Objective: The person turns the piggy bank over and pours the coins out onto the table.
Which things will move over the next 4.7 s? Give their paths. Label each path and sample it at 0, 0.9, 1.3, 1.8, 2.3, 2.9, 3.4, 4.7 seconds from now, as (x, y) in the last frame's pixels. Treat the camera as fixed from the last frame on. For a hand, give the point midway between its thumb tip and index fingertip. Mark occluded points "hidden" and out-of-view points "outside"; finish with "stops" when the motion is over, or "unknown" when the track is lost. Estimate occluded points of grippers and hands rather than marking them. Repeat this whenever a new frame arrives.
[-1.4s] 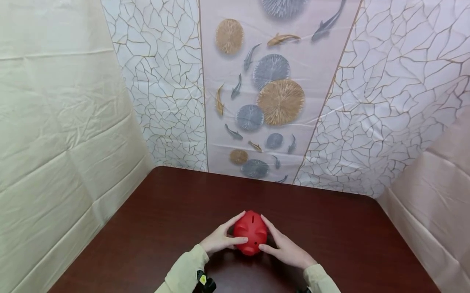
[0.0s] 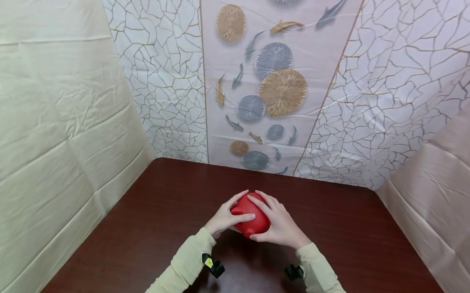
red piggy bank: (251, 215) (253, 201) (255, 206) (254, 208) (255, 207) (256, 211) (256, 220) (260, 223)
round black stopper: hidden (268, 194) (264, 198) (259, 200) (257, 197) (259, 201) (263, 211) (268, 215)
left hand: (255, 201) (247, 192) (256, 197) (259, 200) (256, 198) (258, 203) (263, 211) (264, 211)
right hand: (253, 214) (266, 198) (262, 204) (261, 206) (265, 205) (267, 203) (268, 209) (269, 211)

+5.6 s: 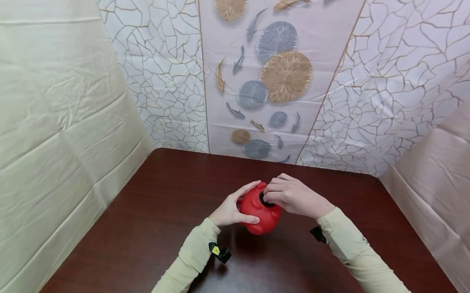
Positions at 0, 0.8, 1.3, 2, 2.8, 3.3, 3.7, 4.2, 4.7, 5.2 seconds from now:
red piggy bank: (259, 210) (261, 210) (256, 200) (255, 196) (253, 195) (255, 196) (257, 198) (257, 195) (259, 184) (252, 186)
round black stopper: (267, 199) (278, 190) (292, 192) (299, 221) (298, 232) (298, 232) (298, 232) (298, 232) hidden hidden
left hand: (264, 198) (264, 197) (258, 189) (254, 186) (253, 185) (255, 186) (257, 189) (255, 189) (248, 184) (251, 186)
right hand: (272, 201) (282, 189) (295, 190) (303, 219) (302, 219) (272, 185) (267, 191) (269, 189) (275, 184) (269, 185)

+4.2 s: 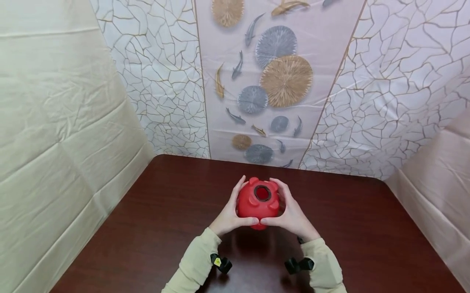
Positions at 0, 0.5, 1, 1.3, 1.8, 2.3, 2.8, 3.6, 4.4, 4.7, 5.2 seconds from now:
red piggy bank: (258, 203) (260, 191) (253, 193) (254, 192) (258, 198) (259, 200) (264, 193) (262, 196) (260, 195) (258, 199) (258, 212)
left hand: (256, 196) (248, 191) (251, 193) (253, 194) (262, 204) (261, 203) (257, 195) (256, 202) (254, 194) (253, 194) (253, 201)

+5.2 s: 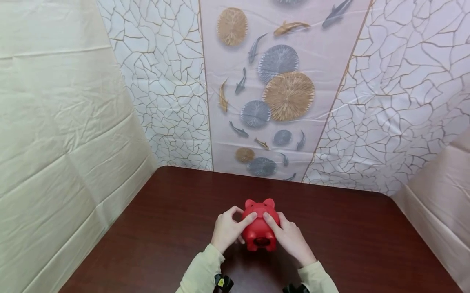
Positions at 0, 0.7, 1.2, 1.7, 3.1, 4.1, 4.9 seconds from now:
red piggy bank: (260, 225) (261, 219) (261, 211) (263, 206) (259, 220) (261, 223) (263, 205)

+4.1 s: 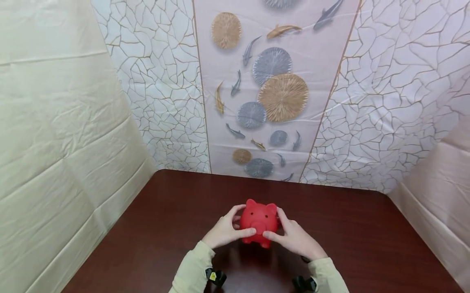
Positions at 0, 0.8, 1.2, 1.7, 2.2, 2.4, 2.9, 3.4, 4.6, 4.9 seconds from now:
red piggy bank: (258, 223) (259, 204) (261, 205) (262, 212) (258, 220) (262, 226) (262, 223) (261, 204) stops
left hand: (256, 215) (255, 208) (255, 211) (258, 215) (256, 211) (260, 213) (260, 209) (257, 202) (255, 210) (256, 214)
right hand: (270, 217) (273, 206) (278, 210) (274, 215) (271, 217) (274, 220) (276, 217) (273, 205) (282, 208) (278, 210)

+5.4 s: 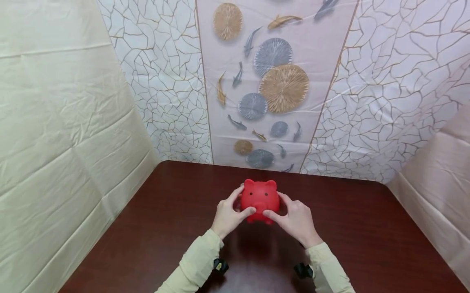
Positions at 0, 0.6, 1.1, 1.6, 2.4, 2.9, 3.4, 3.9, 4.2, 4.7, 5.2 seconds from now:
red piggy bank: (260, 201) (257, 220) (260, 215) (256, 196) (262, 187) (266, 190) (263, 197) (260, 213) (261, 214) (262, 197) (262, 185)
left hand: (256, 195) (255, 204) (259, 206) (254, 196) (257, 194) (257, 197) (261, 199) (260, 201) (261, 203) (260, 195) (259, 189)
right hand: (275, 201) (272, 215) (274, 213) (270, 198) (279, 192) (281, 192) (278, 201) (275, 210) (276, 211) (274, 199) (276, 191)

